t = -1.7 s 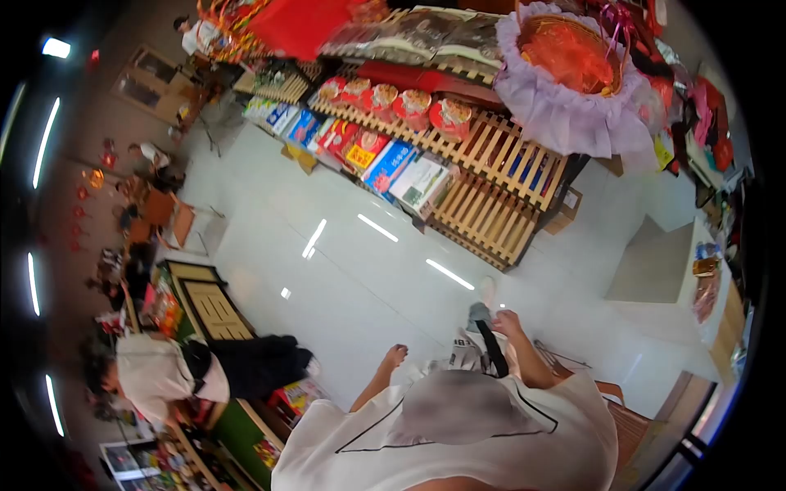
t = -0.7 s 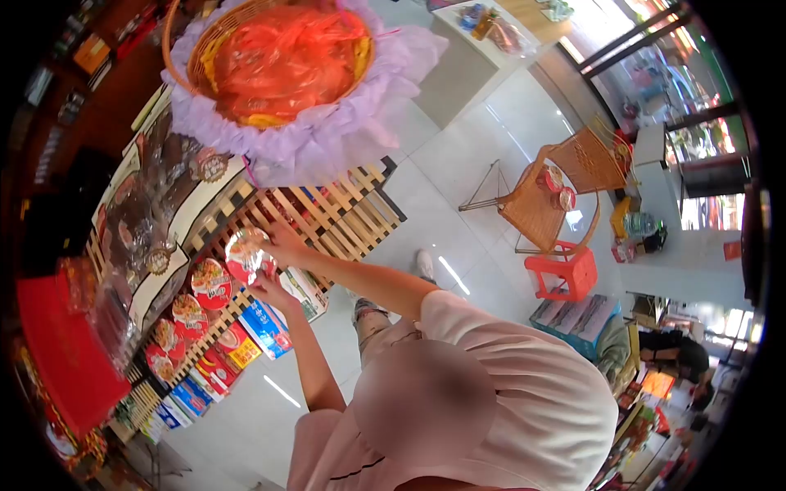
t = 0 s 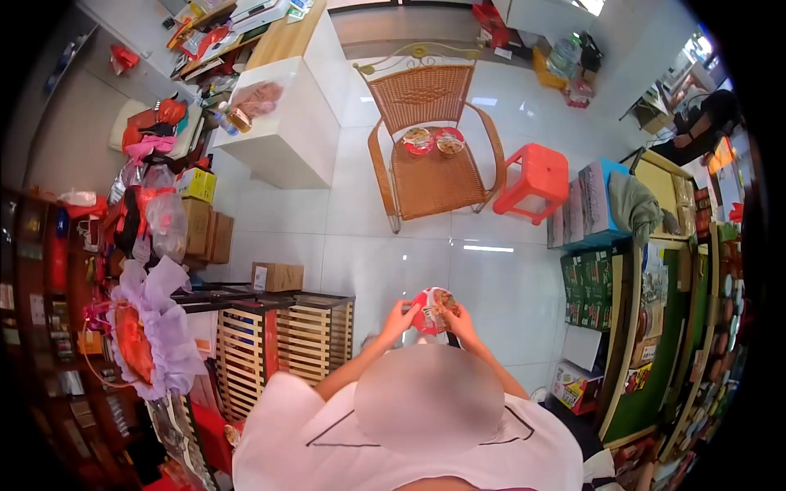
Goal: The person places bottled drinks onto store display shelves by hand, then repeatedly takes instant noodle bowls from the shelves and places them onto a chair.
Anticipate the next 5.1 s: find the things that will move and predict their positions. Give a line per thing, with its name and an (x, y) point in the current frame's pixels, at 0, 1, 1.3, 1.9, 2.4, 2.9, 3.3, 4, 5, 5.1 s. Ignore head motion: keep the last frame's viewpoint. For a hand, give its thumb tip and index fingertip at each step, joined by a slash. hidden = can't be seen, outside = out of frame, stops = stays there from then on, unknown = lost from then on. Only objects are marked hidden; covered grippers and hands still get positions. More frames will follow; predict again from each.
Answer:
red instant noodle bowl: (432, 311) (413, 164) stops
red instant noodle bowl: (239, 436) (239, 436) (239, 436) (239, 436) (239, 436) (239, 437) (263, 413) (473, 253) (449, 173) (443, 176)
left hand: (418, 308)/(413, 306) (405, 158)/(400, 154) (392, 175)/(393, 178) (375, 360)/(374, 362) (343, 383)/(342, 382) (244, 451)/(247, 452) (265, 421)/(264, 427) (471, 264)/(456, 256) (455, 174)/(439, 177) (450, 178)/(432, 180)
right hand: (442, 312)/(443, 307) (421, 170)/(428, 172) (422, 190)/(423, 191) (471, 281)/(469, 286) (374, 290)/(378, 290) (231, 436)/(232, 424) (263, 406)/(260, 398) (490, 264)/(497, 264) (456, 166)/(457, 163) (453, 169)/(454, 164)

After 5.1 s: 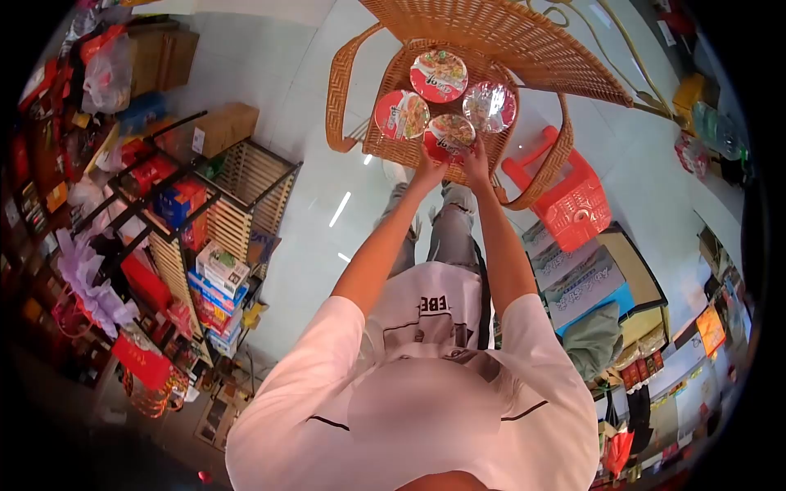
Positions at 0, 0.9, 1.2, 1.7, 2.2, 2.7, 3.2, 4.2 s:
red instant noodle bowl: (177, 312) (177, 312) (177, 312) (177, 312) (177, 312) (194, 329) (326, 355) (420, 273)
left hand: (448, 162)/(426, 140) (358, 321)/(359, 317) (336, 337)/(343, 335) (227, 328)/(228, 322) (195, 311)/(194, 309) (196, 332)/(195, 330) (319, 348)/(318, 338) (427, 252)/(428, 231)
right hand: (465, 149)/(476, 135) (327, 253)/(331, 250) (267, 285)/(273, 276) (214, 304)/(219, 301) (178, 316)/(178, 310) (197, 334)/(197, 321) (339, 345)/(351, 339) (449, 259)/(468, 248)

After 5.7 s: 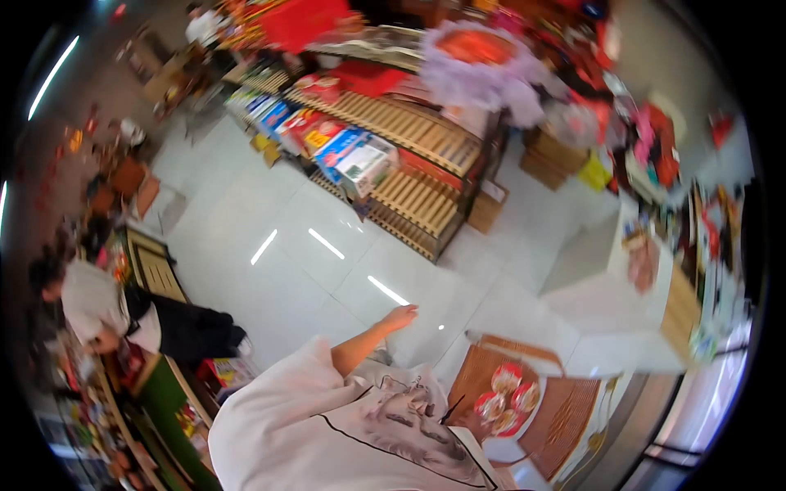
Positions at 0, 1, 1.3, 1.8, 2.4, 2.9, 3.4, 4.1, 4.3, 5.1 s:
red instant noodle bowl: (327, 88) (327, 88) (327, 88) (328, 86) (364, 164) (359, 289) (433, 311) (504, 380) (520, 394) (526, 393)
left hand: (415, 316)/(416, 310) (327, 210)/(331, 216) (319, 132)/(324, 137) (317, 87)/(319, 89) (353, 156)/(356, 153) (358, 277)/(366, 274) (438, 298)/(446, 297) (508, 367)/(517, 368) (527, 385)/(533, 383) (520, 386)/(515, 386)
right hand: (476, 400)/(473, 405) (395, 216)/(396, 221) (360, 130)/(359, 136) (325, 86)/(336, 87) (356, 169)/(362, 180) (343, 288)/(340, 297) (419, 315)/(411, 320) (499, 395)/(492, 395) (512, 403)/(507, 405) (476, 396)/(473, 397)

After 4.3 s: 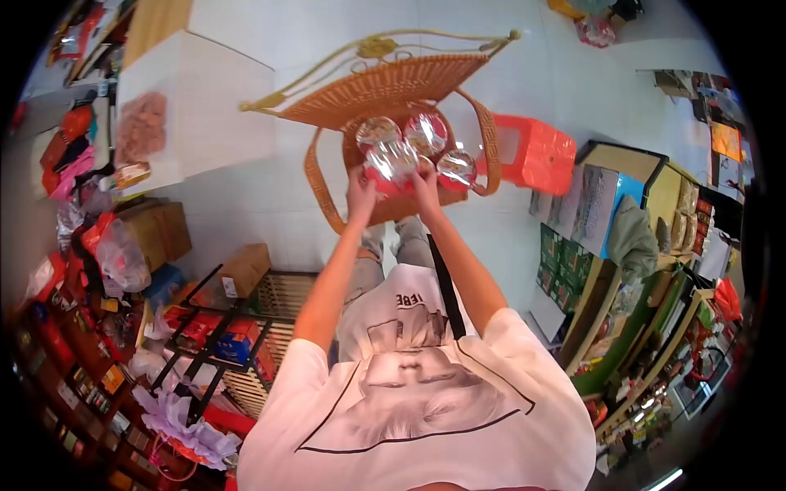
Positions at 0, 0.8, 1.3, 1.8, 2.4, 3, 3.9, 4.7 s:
red instant noodle bowl: (392, 167) (382, 144) stops
red instant noodle bowl: (292, 456) (292, 456) (292, 456) (292, 456) (292, 456) (292, 456) (305, 449) (429, 408)
left hand: (374, 181)/(367, 168) (380, 169)/(385, 168) (365, 279)/(345, 267) (407, 416)/(409, 413) (382, 412)/(387, 406) (322, 446)/(324, 445) (306, 458)/(299, 456) (424, 414)/(419, 402)
right hand: (411, 172)/(416, 169) (427, 217)/(429, 212) (431, 235)/(430, 232) (357, 329)/(358, 323) (326, 381)/(329, 375) (303, 448)/(305, 446) (306, 459)/(307, 448) (439, 422)/(430, 411)

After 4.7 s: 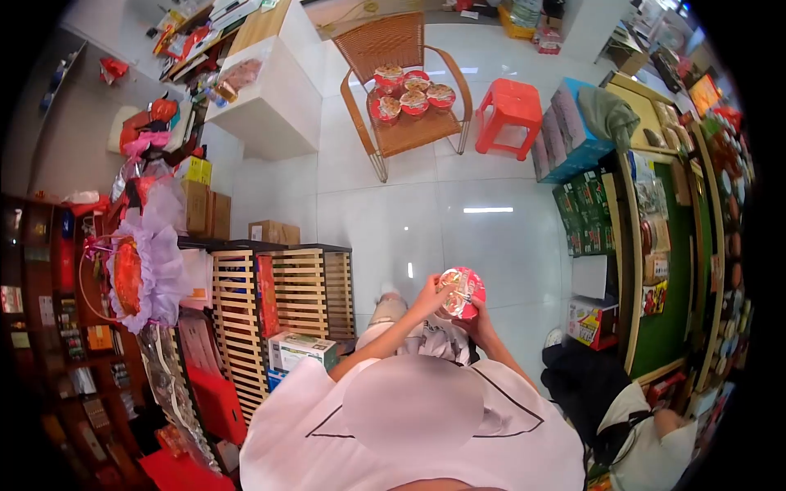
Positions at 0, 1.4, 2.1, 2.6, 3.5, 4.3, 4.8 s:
red instant noodle bowl: (441, 97) (441, 97) (439, 101) (433, 111) (337, 324) (268, 433) (264, 463)
red instant noodle bowl: (459, 293) (382, 104) stops
left hand: (450, 287)/(442, 277) (378, 105)/(370, 106) (434, 103)/(433, 109) (423, 109)/(416, 117) (338, 345)/(340, 342) (259, 447)/(265, 438) (248, 459)/(251, 461)
right hand: (475, 300)/(461, 300) (395, 98)/(399, 100) (445, 97)/(445, 101) (437, 108)/(437, 115) (331, 307)/(339, 314) (246, 427)/(251, 425) (305, 389)/(307, 378)

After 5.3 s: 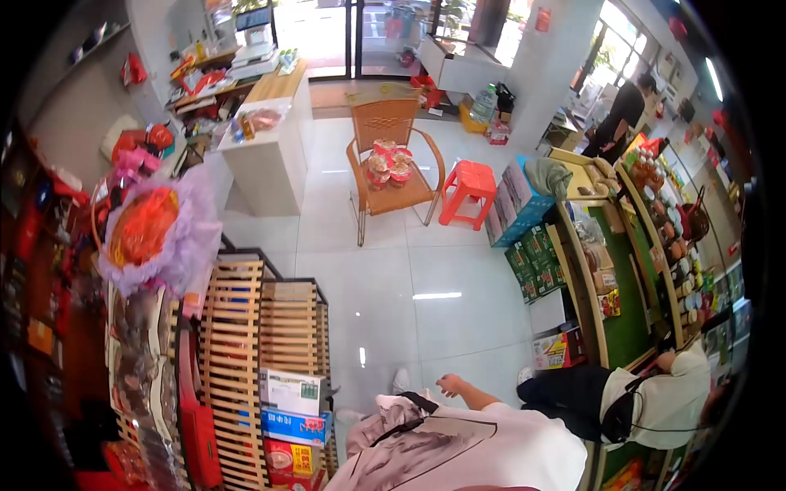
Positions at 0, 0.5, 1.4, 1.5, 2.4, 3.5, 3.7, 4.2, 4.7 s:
red instant noodle bowl: (378, 168) (378, 168) (378, 168) (378, 168) (383, 168) (510, 251) (505, 274) (520, 336) (496, 390)
left hand: (260, 456)/(258, 458) (377, 324)/(375, 323) (362, 221)/(362, 225) (371, 202)/(371, 207) (382, 167)/(375, 168) (530, 237)/(525, 252) (528, 262)/(522, 276) (539, 330)/(529, 340) (518, 397)/(504, 398)
right hand: (438, 383)/(442, 388) (466, 355)/(463, 357) (433, 216)/(435, 223) (432, 198)/(432, 204) (389, 160)/(392, 169) (510, 244)/(506, 251) (505, 268)/(503, 273) (523, 333)/(511, 339) (501, 383)/(492, 384)

